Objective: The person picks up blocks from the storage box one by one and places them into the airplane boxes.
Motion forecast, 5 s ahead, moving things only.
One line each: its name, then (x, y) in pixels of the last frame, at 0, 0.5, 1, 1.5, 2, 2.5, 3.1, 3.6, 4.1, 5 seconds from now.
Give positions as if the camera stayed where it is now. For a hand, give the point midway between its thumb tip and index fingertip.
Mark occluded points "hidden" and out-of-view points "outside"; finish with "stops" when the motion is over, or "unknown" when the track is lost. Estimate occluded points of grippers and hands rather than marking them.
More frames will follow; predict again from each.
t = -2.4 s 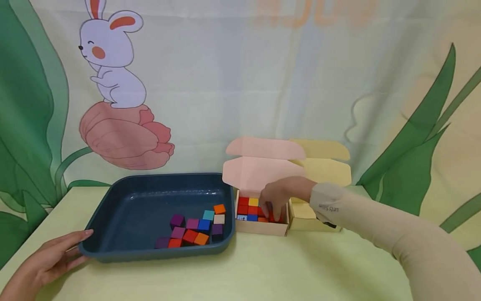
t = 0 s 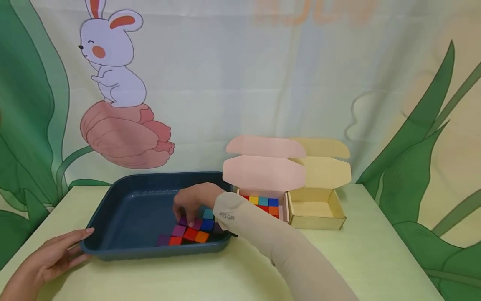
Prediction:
purple block: (181, 219) (183, 214) (236, 187) (300, 194) (316, 203) (310, 207) (301, 208) (320, 209) (322, 208) (327, 206)
right hand: (185, 218) (187, 211) (232, 187) (288, 190) (300, 196) (294, 202) (289, 205) (306, 198) (307, 195) (175, 224)

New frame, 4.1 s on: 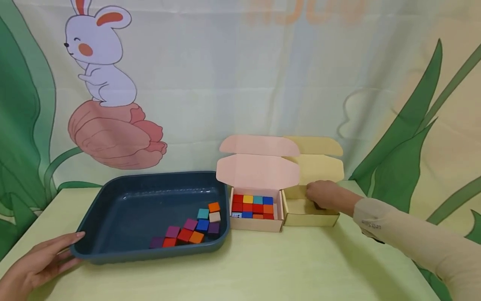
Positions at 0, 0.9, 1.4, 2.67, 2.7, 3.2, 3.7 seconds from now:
dark violet block: (157, 242) (157, 242) (156, 242) (164, 237) (165, 237) (201, 218) (278, 208)
right hand: (301, 193) (169, 225) (167, 233) (172, 230) (172, 230) (201, 214) (267, 205)

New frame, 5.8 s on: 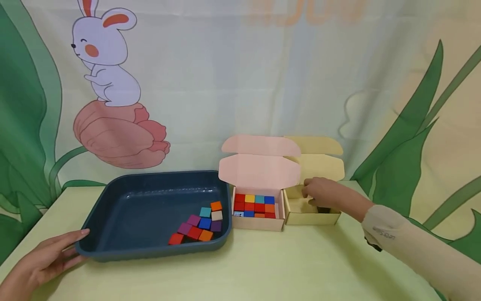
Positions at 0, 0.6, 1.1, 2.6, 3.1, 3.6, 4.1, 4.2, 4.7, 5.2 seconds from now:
magenta-purple block: (184, 228) (184, 228) (179, 228) (221, 206) (290, 201) (320, 200) (318, 205) (317, 206) (321, 208) (325, 209)

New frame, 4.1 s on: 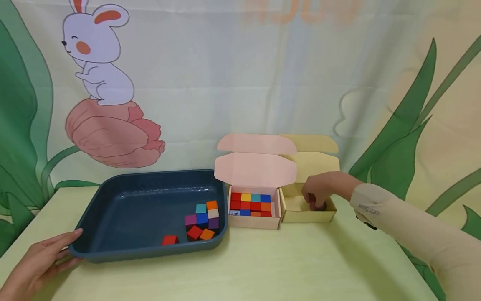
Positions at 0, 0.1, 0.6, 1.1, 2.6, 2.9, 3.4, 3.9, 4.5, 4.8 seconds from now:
magenta-purple block: (313, 203) (313, 204) (316, 206) (320, 206) (323, 212) stops
orange-red block: (171, 240) (171, 240) (171, 240) (171, 240) (171, 240) (171, 240) (169, 238) (203, 205) (288, 194) (313, 195)
right hand: (302, 198) (303, 200) (306, 202) (312, 206) (275, 201) (200, 211) (173, 230) (202, 203) (275, 191) (298, 191)

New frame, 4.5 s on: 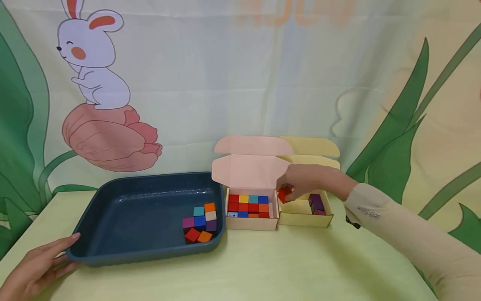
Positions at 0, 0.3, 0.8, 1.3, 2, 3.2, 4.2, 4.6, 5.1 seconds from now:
orange-red block: (286, 195) (310, 195) (308, 204) (308, 208) stops
magenta-purple block: (189, 223) (189, 223) (189, 223) (189, 223) (189, 223) (187, 224) (173, 214) (196, 201) (290, 201)
right hand: (272, 192) (295, 191) (294, 202) (295, 206) (274, 197) (188, 219) (173, 209) (195, 200) (275, 201)

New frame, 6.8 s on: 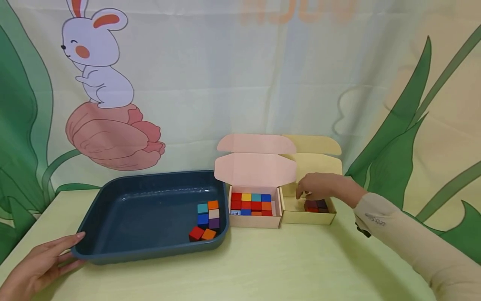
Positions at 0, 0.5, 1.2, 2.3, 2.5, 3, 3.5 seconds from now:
red block: (196, 234) (196, 234) hidden (204, 201) (227, 190) (291, 184) (312, 189)
right hand: (289, 195) (216, 202) (197, 227) (201, 200) (223, 190) (277, 184) (296, 188)

